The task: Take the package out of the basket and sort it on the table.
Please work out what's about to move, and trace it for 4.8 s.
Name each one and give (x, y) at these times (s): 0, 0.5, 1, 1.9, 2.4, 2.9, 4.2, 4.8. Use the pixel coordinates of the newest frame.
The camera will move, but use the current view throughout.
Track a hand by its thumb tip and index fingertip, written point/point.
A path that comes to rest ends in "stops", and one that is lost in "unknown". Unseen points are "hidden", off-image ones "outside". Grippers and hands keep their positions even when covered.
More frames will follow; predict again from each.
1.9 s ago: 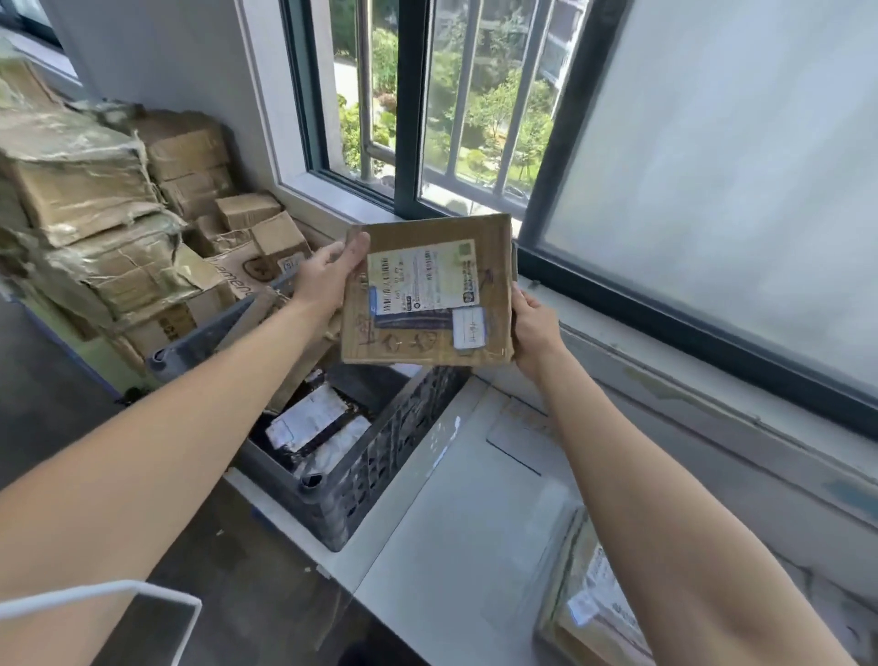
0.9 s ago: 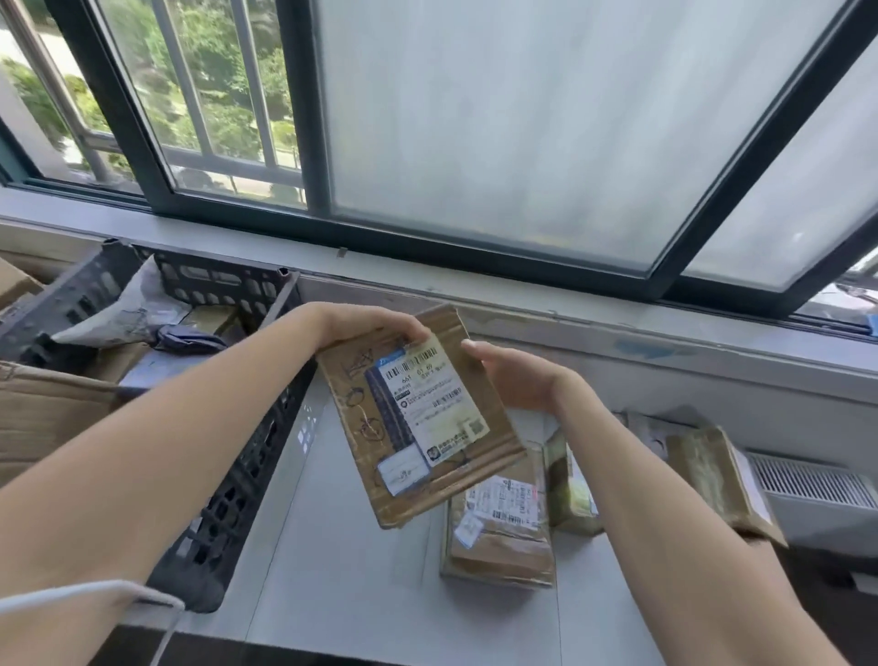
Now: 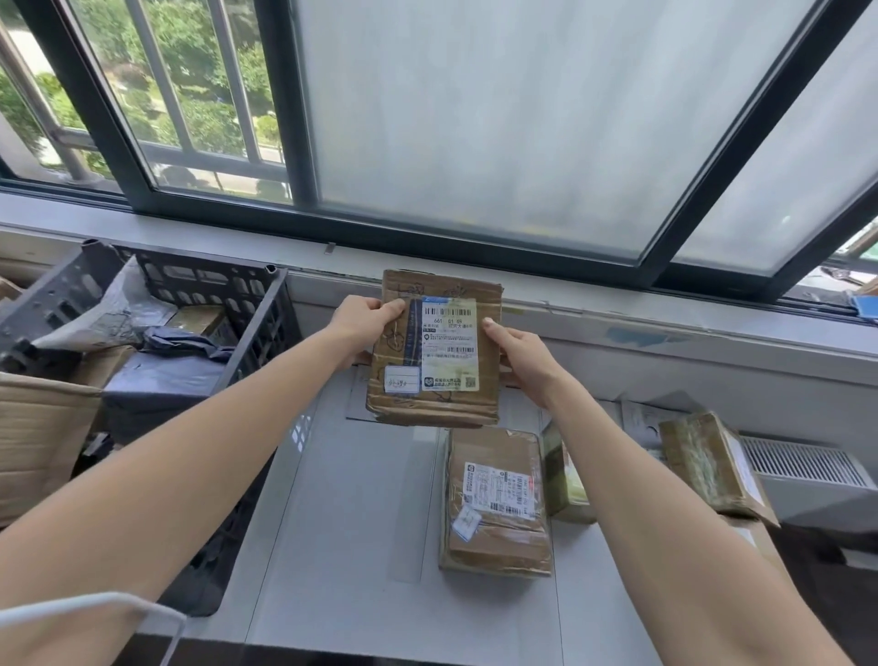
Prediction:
large square taped cardboard box: (436, 349) (492, 347) (531, 365) (628, 498) (685, 609) (677, 617) (647, 547) (647, 547)
left hand: (404, 299)/(405, 319) (459, 305)/(454, 310) (494, 330)/(489, 332) (582, 463)/(575, 450) (626, 561)/(630, 551) (617, 578)/(620, 560) (561, 477)/(540, 446) (303, 350)/(280, 312)
right hand: (483, 321)/(470, 337) (537, 333)/(527, 337) (576, 362)/(581, 352) (679, 497)/(680, 480) (737, 601)/(735, 579) (719, 607)/(716, 589) (653, 472)/(654, 451) (341, 359)/(361, 321)

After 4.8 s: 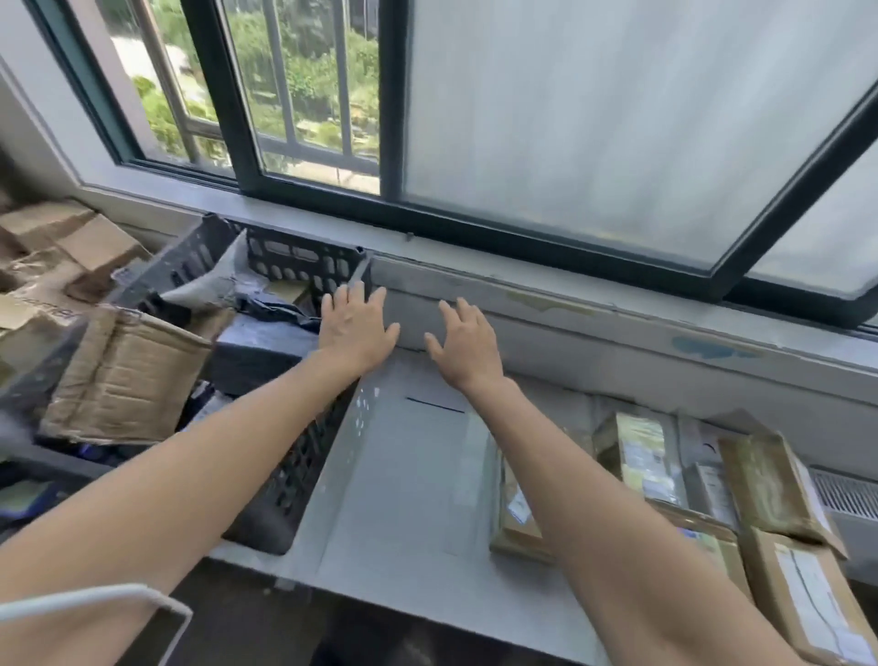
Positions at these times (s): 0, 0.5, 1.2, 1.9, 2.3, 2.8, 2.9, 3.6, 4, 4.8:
narrow cardboard box with long white label: (126, 378) (126, 378) (156, 382) (216, 352) (270, 288) (381, 276) (397, 283) (456, 319) (529, 363) (731, 419)
left hand: (397, 320)/(378, 285) (208, 304)/(186, 280) (133, 346)/(110, 317) (140, 290)/(155, 269) (221, 252)/(226, 263) (338, 245)/(350, 242) (365, 251)/(372, 247) (440, 287)/(445, 281) (516, 333)/(519, 326) (736, 401)/(724, 383)
right hand: (429, 332)/(447, 301) (243, 306)/(259, 274) (157, 366)/(165, 343) (174, 307)/(229, 309) (282, 261)/(284, 257) (405, 259)/(408, 256) (422, 256)/(414, 261) (474, 304)/(476, 293) (548, 357)/(551, 343) (760, 410)/(763, 398)

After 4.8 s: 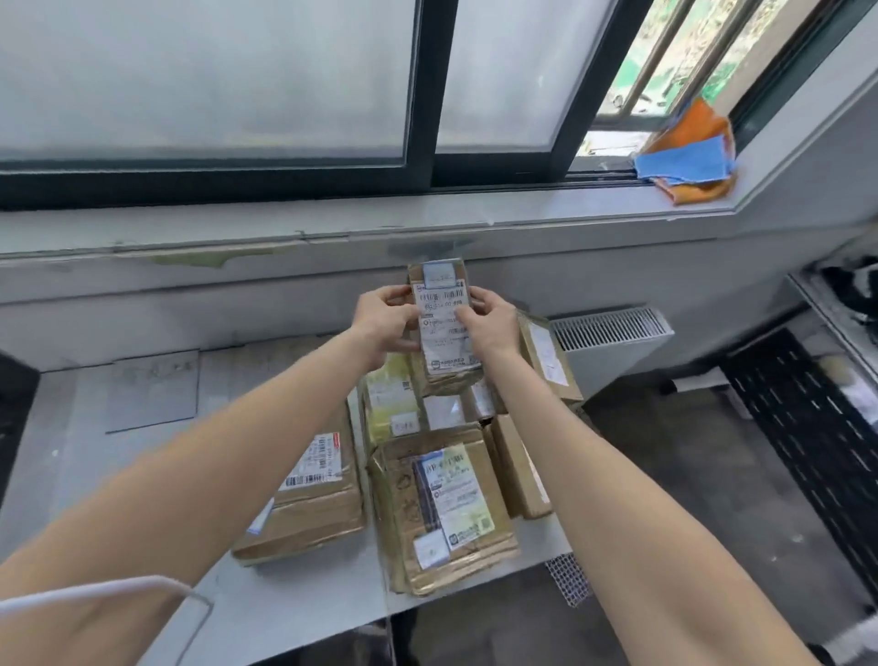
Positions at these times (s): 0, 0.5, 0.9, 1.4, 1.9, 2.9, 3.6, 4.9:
narrow cardboard box with long white label: (444, 325) (449, 365) (446, 378) stops
left hand: (425, 312)/(417, 293) (431, 349)/(427, 336) (430, 361)/(430, 360) (401, 331)/(383, 314) (231, 341)/(202, 304) outside outside outside
right hand: (459, 308)/(465, 292) (465, 349)/(465, 338) (458, 364)/(460, 353) (442, 323)/(454, 300) (264, 333)/(275, 291) outside outside outside

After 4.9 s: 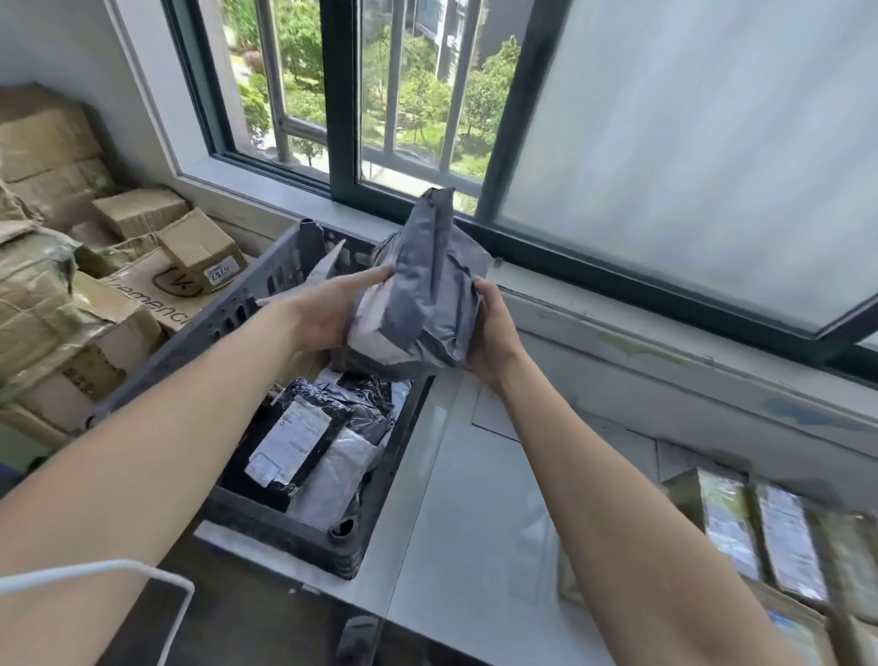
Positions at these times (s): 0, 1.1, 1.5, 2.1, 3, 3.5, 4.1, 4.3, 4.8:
dark gray plastic-wrapped parcel: (418, 291) (565, 316) (664, 375) (792, 499) (772, 513) stops
left hand: (398, 275)/(414, 302) (557, 251)/(548, 304) (644, 325)/(668, 357) (763, 452)/(775, 486) (753, 476)/(767, 517) (736, 430)/(686, 422) (546, 323)/(517, 292) (422, 287)/(394, 264) (311, 296)/(296, 264)
right hand: (463, 278)/(433, 292) (613, 296)/(569, 304) (732, 374)/(718, 375) (845, 495)/(824, 522) (819, 504)/(798, 519) (825, 456)/(838, 440) (564, 332)/(577, 310) (446, 299)/(461, 278) (329, 300)/(346, 286)

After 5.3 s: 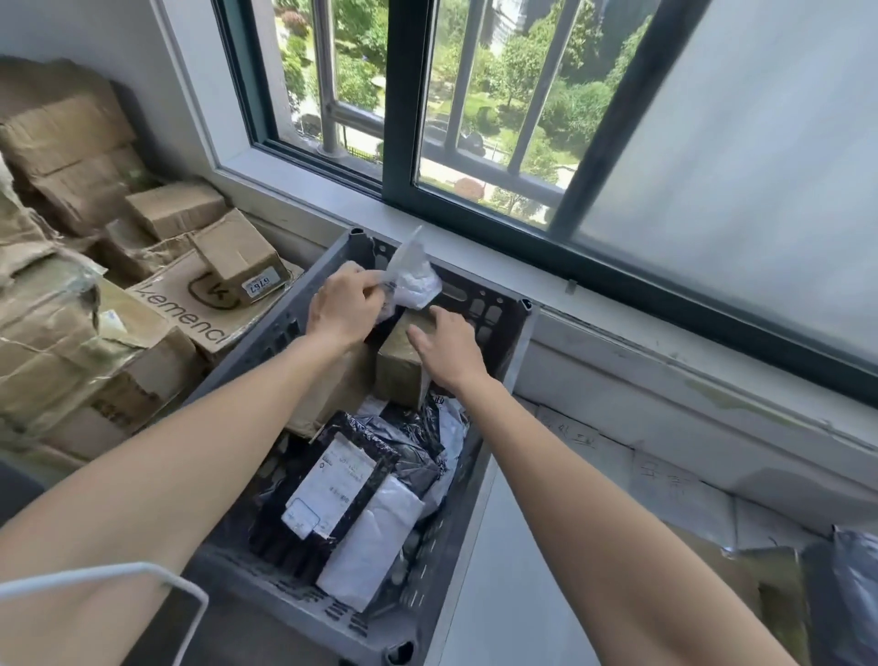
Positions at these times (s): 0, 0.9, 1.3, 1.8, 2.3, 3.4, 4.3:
flat white plastic mailer: (406, 279) (624, 319) (695, 350) (718, 389) (689, 419) (574, 543) (543, 542)
left hand: (377, 283)/(388, 274) (544, 331)/(535, 322) (613, 352)/(602, 336) (606, 372)/(605, 359) (612, 396)/(587, 373) (547, 469)/(535, 451) (361, 342)/(344, 328)
right hand: (411, 323)/(432, 307) (659, 329)/(648, 335) (747, 352)/(788, 359) (743, 402)/(755, 402) (703, 440)/(701, 432) (607, 503)/(625, 489) (397, 351)/(395, 316)

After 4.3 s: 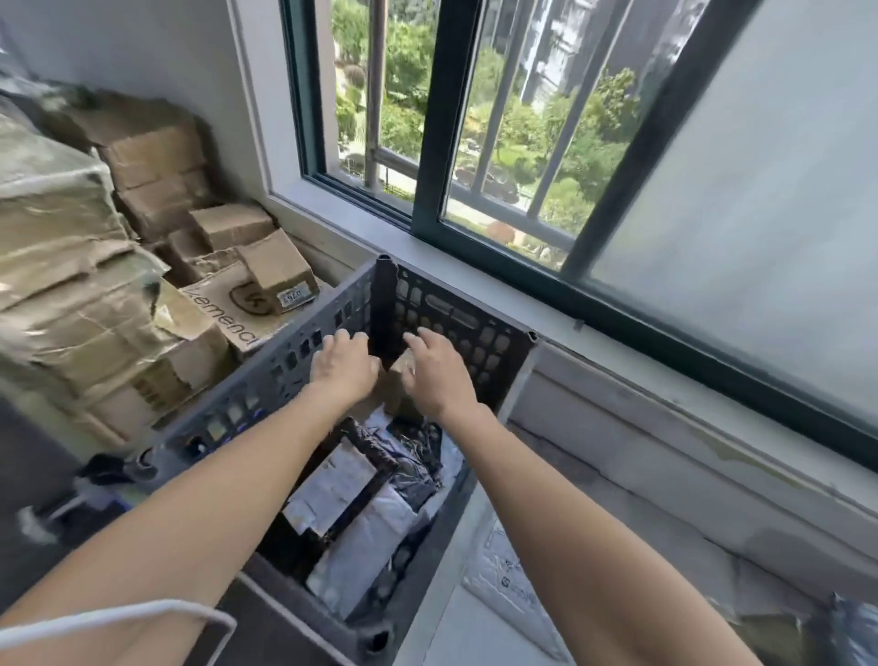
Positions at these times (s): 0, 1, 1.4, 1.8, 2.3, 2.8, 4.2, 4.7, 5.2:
small oblong cardboard box: hidden (344, 380) (350, 371) (382, 348) (414, 354) (459, 353) (630, 413) (704, 552) (721, 640)
left hand: (375, 354)/(362, 341) (330, 390)/(323, 382) (320, 371)/(319, 356) (346, 321)/(349, 316) (404, 331)/(417, 345) (434, 314)/(447, 340) (606, 400)/(603, 383) (683, 533)/(669, 509) (707, 620)/(689, 595)
right hand: (407, 365)/(409, 334) (340, 388)/(367, 409) (343, 378)/(358, 396) (403, 352)/(386, 355) (452, 336)/(473, 340) (487, 332)/(474, 341) (654, 410)/(645, 402) (723, 546)/(718, 537) (745, 633)/(737, 622)

